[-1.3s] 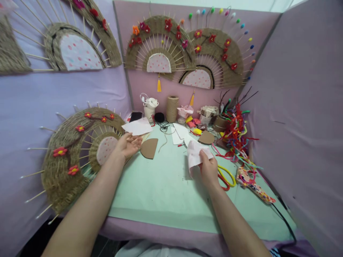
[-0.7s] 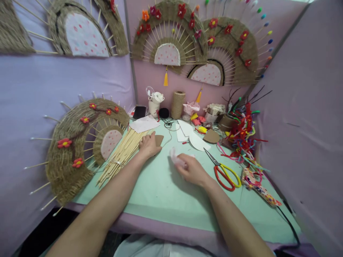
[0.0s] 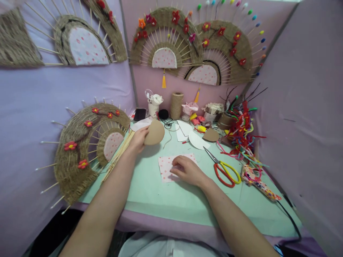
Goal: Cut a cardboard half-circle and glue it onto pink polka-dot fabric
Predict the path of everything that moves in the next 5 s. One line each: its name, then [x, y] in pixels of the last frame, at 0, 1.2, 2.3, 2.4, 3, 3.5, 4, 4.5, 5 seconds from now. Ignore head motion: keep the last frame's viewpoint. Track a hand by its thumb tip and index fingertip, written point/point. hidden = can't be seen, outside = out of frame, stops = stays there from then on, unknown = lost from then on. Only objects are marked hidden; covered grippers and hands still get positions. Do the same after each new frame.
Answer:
brown cardboard half-circle: [155, 133] [178, 152] [181, 149] [180, 149] [185, 145] [178, 163] [177, 167] stops
left hand: [151, 130]/[155, 125] [167, 136]/[172, 140] [175, 146]/[173, 143] [174, 145]/[173, 143] [181, 152]/[182, 153] [166, 157]/[166, 153] [165, 160]/[167, 153] stops
right hand: [172, 170]/[174, 168] [190, 152]/[189, 151] [183, 159]/[189, 142] [184, 159]/[190, 142] [177, 158]/[184, 134] [185, 175]/[180, 154] [185, 176]/[180, 157] stops

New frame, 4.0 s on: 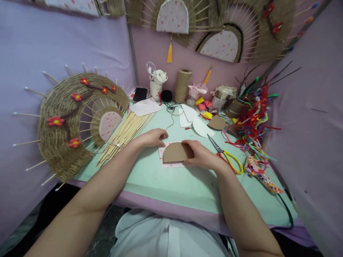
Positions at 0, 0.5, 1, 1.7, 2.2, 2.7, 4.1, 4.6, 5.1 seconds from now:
left hand: [164, 145]/[167, 138] [164, 146]/[167, 139] [164, 145]/[167, 138] [175, 159]/[179, 148] [172, 161]/[174, 147] [172, 160]/[173, 146] [163, 153]/[167, 143] [161, 157]/[165, 142] [161, 157]/[164, 142]
right hand: [185, 163]/[181, 143] [185, 162]/[182, 143] [186, 164]/[182, 144] [201, 168]/[197, 164] [201, 169]/[199, 166] [201, 169]/[199, 166] [199, 170]/[196, 156] [179, 171]/[176, 156] [179, 171]/[176, 156]

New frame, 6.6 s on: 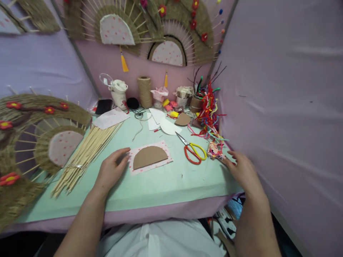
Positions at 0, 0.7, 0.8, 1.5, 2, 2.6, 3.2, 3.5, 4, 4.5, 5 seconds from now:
pink polka-dot fabric rectangle: [151, 166] [151, 166] [151, 166] [151, 166] [151, 166] [151, 166] [151, 166] [151, 166] [150, 157] [152, 117] [148, 158]
brown cardboard half-circle: [150, 157] [150, 157] [150, 157] [153, 155] [151, 157] [124, 132] [106, 132] [108, 141] [106, 148] stops
floral-patterned hot glue gun: [220, 152] [232, 172] [234, 172] [184, 153] [178, 154] [176, 155] [164, 154] [185, 154] [193, 155] [195, 156] [188, 157]
left hand: [129, 156]/[130, 150] [130, 157]/[131, 152] [131, 157]/[132, 152] [149, 164]/[153, 149] [148, 166]/[151, 150] [127, 138]/[129, 134] [111, 132]/[117, 132] [119, 144]/[109, 136] [170, 162]/[174, 161] [129, 126]/[125, 127] [143, 172]/[143, 164]
right hand: [224, 157]/[225, 152] [235, 177]/[231, 168] [241, 180]/[235, 172] [179, 156]/[175, 154] [172, 154]/[171, 154] [171, 156]/[169, 155] [161, 156]/[161, 160] [178, 156]/[179, 156] [187, 156]/[187, 159] [189, 157]/[189, 161] [180, 161]/[179, 163]

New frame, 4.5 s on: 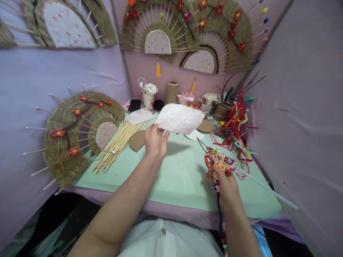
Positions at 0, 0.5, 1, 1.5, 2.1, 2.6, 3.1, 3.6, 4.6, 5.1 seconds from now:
pink polka-dot fabric rectangle: [180, 119] [168, 156] [167, 160] [178, 158] stops
brown cardboard half-circle: [138, 140] [138, 140] [138, 140] [138, 140] [143, 126] [158, 151] [161, 162] [163, 165] stops
floral-patterned hot glue gun: [219, 163] [212, 163] [213, 164] [210, 164] [206, 165] [205, 169] [185, 168] [182, 169] [188, 163] [193, 163]
left hand: [161, 124]/[157, 125] [165, 168]/[166, 161] [190, 170]/[187, 169] [175, 172]/[177, 157] [148, 134]/[142, 122] [159, 161]/[162, 137] [162, 177]/[171, 145] [166, 182]/[176, 150] [165, 182]/[176, 153] [164, 179]/[174, 150]
right hand: [213, 163]/[211, 168] [203, 165]/[200, 167] [206, 165]/[204, 167] [202, 166]/[199, 167] [197, 168]/[198, 177] [199, 175]/[192, 178] [178, 176]/[179, 189] [174, 176]/[179, 191] [180, 166]/[183, 180] [186, 166]/[189, 180]

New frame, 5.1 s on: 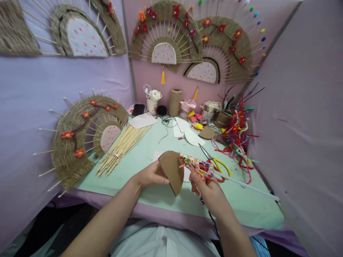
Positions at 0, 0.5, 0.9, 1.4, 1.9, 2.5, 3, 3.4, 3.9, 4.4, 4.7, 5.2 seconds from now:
brown cardboard half-circle: [172, 170] [171, 169] [170, 166] [170, 165] [169, 163] [166, 158] [166, 158] [168, 160] stops
floral-patterned hot glue gun: [198, 169] [199, 172] [199, 174] [200, 176] [200, 179] [200, 183] [199, 184] [201, 180] [193, 176] [193, 177] [195, 180] [200, 182]
left hand: [170, 184]/[179, 156] [169, 182]/[179, 156] [169, 179]/[176, 151] [169, 178]/[176, 152] [168, 176]/[174, 148] [167, 172]/[169, 145] [168, 171]/[168, 144] [171, 175]/[172, 146] [175, 180]/[175, 149] [176, 182]/[175, 149] [174, 180]/[173, 147] [172, 176]/[171, 146]
right hand: [191, 171]/[193, 186] [188, 178]/[185, 173] [190, 182]/[188, 186] [190, 184]/[194, 192] [192, 186]/[192, 192] [193, 192]/[192, 196] [192, 192]/[189, 194] [193, 191]/[191, 195] [185, 186]/[187, 194] [186, 187]/[186, 191] [190, 189]/[187, 193] [194, 188]/[192, 192]

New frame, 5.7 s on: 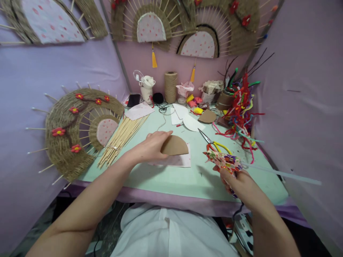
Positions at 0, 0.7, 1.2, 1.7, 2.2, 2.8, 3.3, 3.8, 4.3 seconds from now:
brown cardboard half-circle: [174, 146] [176, 153] [176, 153] [175, 153] stops
left hand: [169, 156]/[174, 133] [169, 159]/[176, 141] [170, 159]/[176, 139] [170, 161]/[177, 141] [170, 161]/[176, 141] stops
right hand: [217, 167]/[226, 184] [222, 169]/[228, 182] [221, 168]/[222, 178] [222, 169]/[230, 187] [220, 169]/[228, 187] [220, 169]/[227, 186] [218, 168]/[228, 187] [218, 169]/[227, 187] [216, 169]/[221, 184]

